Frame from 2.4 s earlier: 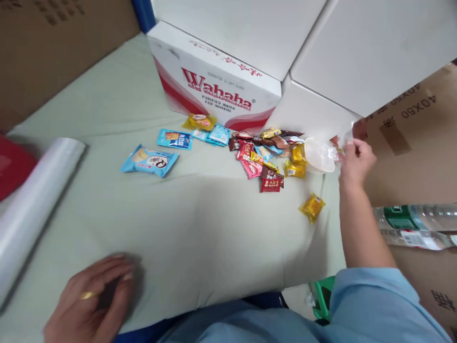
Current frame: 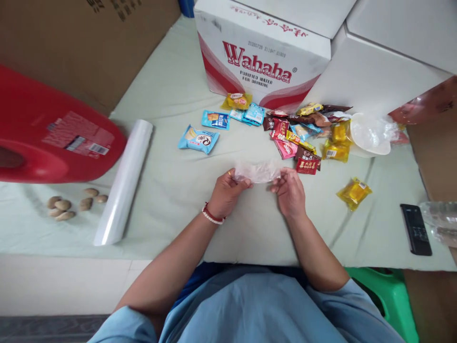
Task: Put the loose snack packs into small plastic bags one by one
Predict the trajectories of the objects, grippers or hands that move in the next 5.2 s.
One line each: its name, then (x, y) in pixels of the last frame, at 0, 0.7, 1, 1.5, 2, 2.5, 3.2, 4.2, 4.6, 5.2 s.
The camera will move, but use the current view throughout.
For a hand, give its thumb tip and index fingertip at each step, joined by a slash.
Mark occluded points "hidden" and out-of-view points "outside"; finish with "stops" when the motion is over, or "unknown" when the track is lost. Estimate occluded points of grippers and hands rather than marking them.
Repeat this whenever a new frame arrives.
clear plastic bag: (257, 171) (261, 181) (263, 177) (269, 188) (262, 193) (284, 205) (285, 223) (265, 201) (264, 205) (265, 207)
left hand: (254, 180)/(248, 176) (260, 187)/(254, 185) (252, 179)/(245, 184) (254, 177)/(252, 183) (240, 189)/(253, 192) (242, 204)/(239, 201) (280, 232)/(277, 214) (235, 193)/(229, 195) (231, 200)/(225, 201) (234, 206)/(229, 205)
right hand: (284, 174)/(280, 173) (270, 182)/(269, 182) (284, 174)/(284, 176) (293, 177)/(292, 177) (298, 183)/(297, 182) (323, 201)/(321, 201) (321, 214)/(318, 214) (308, 199)/(305, 199) (311, 202)/(308, 198) (251, 189)/(248, 188)

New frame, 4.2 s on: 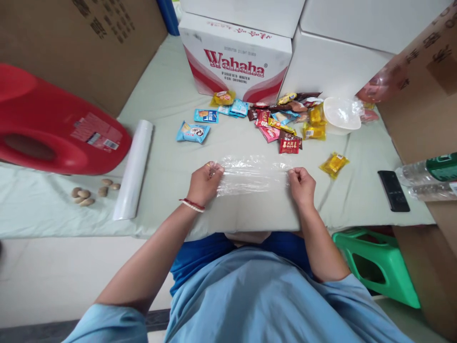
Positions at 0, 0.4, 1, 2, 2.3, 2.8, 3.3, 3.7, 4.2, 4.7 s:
clear plastic bag: (253, 176) (254, 181) (254, 180) (244, 174) (243, 193) (252, 198) (251, 198) (241, 187) (251, 175) (249, 174)
left hand: (225, 169)/(221, 173) (224, 177)/(219, 180) (226, 181)/(223, 183) (215, 164)/(213, 169) (207, 165)/(205, 167) (245, 186)/(250, 181) (236, 169)/(234, 178) (206, 164)/(203, 165) (235, 171)/(235, 157) (236, 173)/(235, 158)
right hand: (292, 171)/(290, 173) (294, 174)/(293, 173) (241, 168)/(238, 168) (259, 187)/(252, 186) (270, 218)/(260, 214) (272, 218)/(262, 215) (270, 177)/(267, 179) (273, 164)/(278, 169) (281, 161)/(283, 162) (272, 201)/(266, 200)

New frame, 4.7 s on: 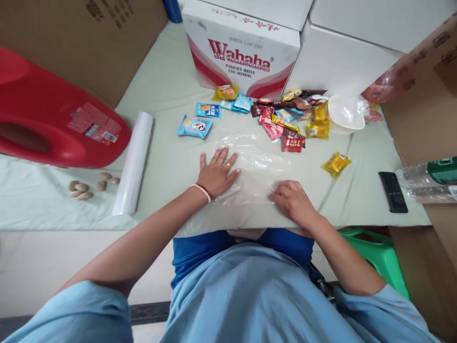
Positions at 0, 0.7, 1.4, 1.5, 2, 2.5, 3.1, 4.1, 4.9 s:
clear plastic bag: (251, 171) (249, 180) (259, 177) (257, 176) (255, 178) (254, 182) (251, 185) (251, 186) (249, 190)
brown cocoa snack pack: (256, 111) (256, 111) (256, 111) (256, 111) (256, 111) (256, 111) (256, 111) hidden (240, 182)
red and white snack pack: (266, 115) (266, 115) (266, 115) (266, 115) (266, 115) (266, 115) (279, 108) (253, 150) (253, 150)
dark chocolate snack pack: (293, 136) (293, 136) (293, 136) (293, 136) (293, 137) hidden hidden (281, 106) (281, 106)
left hand: (238, 170)/(237, 155) (233, 183)/(228, 163) (232, 170)/(232, 156) (229, 168)/(229, 156) (232, 183)/(228, 157) (224, 200)/(228, 159) stops
right hand: (274, 199)/(267, 198) (263, 162)/(263, 149) (224, 194)/(217, 178) (233, 185)/(227, 174) (296, 148)/(295, 133) unknown

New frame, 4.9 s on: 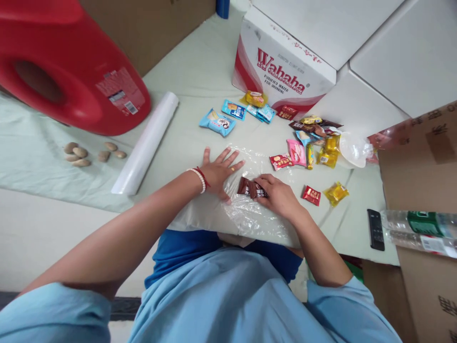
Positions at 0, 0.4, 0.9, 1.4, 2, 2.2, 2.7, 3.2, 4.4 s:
clear plastic bag: (256, 198) (254, 196) (253, 197) (245, 198) (248, 200) (248, 201) (245, 184) (246, 181) (244, 194)
brown cocoa snack pack: (252, 189) (250, 189) (253, 191) (246, 193) (256, 200) (256, 200) (256, 200) (253, 197) (247, 195)
red and white snack pack: (281, 162) (281, 162) (281, 162) (281, 162) (281, 162) (281, 162) (280, 171) (297, 165) (307, 172)
left hand: (229, 203)/(244, 162) (228, 202)/(244, 162) (224, 207)/(241, 165) (213, 208)/(225, 166) (217, 231)/(225, 224) (207, 225)/(215, 225) (205, 172)/(203, 158) (247, 203)/(255, 197) (236, 215)/(248, 207)
right hand: (259, 197)/(254, 180) (250, 197)/(250, 178) (253, 199)/(250, 181) (245, 201)/(241, 181) (278, 244)/(272, 236) (284, 241)/(278, 238) (285, 178)/(279, 166) (296, 170)/(296, 165) (252, 208)/(239, 199)

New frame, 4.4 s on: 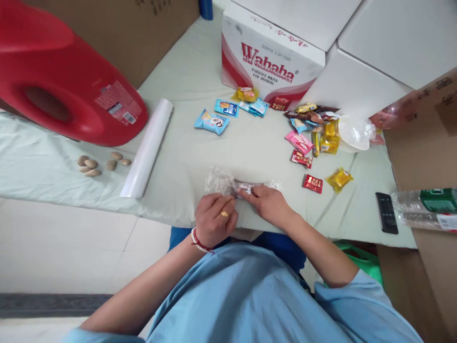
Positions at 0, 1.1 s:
left hand: (235, 207)/(245, 199) (238, 197)/(235, 186)
right hand: (253, 201)/(239, 193) (252, 198)/(248, 181)

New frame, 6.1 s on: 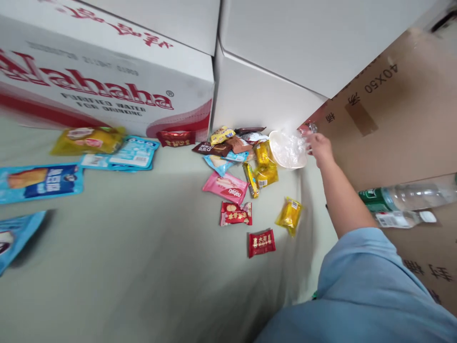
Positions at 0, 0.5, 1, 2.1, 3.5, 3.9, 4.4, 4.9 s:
clear plastic bag: (294, 146) (238, 208) (127, 247) (152, 239) (185, 257) (184, 256) (189, 279) (187, 283)
right hand: (308, 134)/(308, 140) (255, 206)/(261, 205) (147, 295)/(170, 251) (182, 249)/(191, 232) (190, 253)/(195, 235) (132, 248)/(152, 230) outside outside

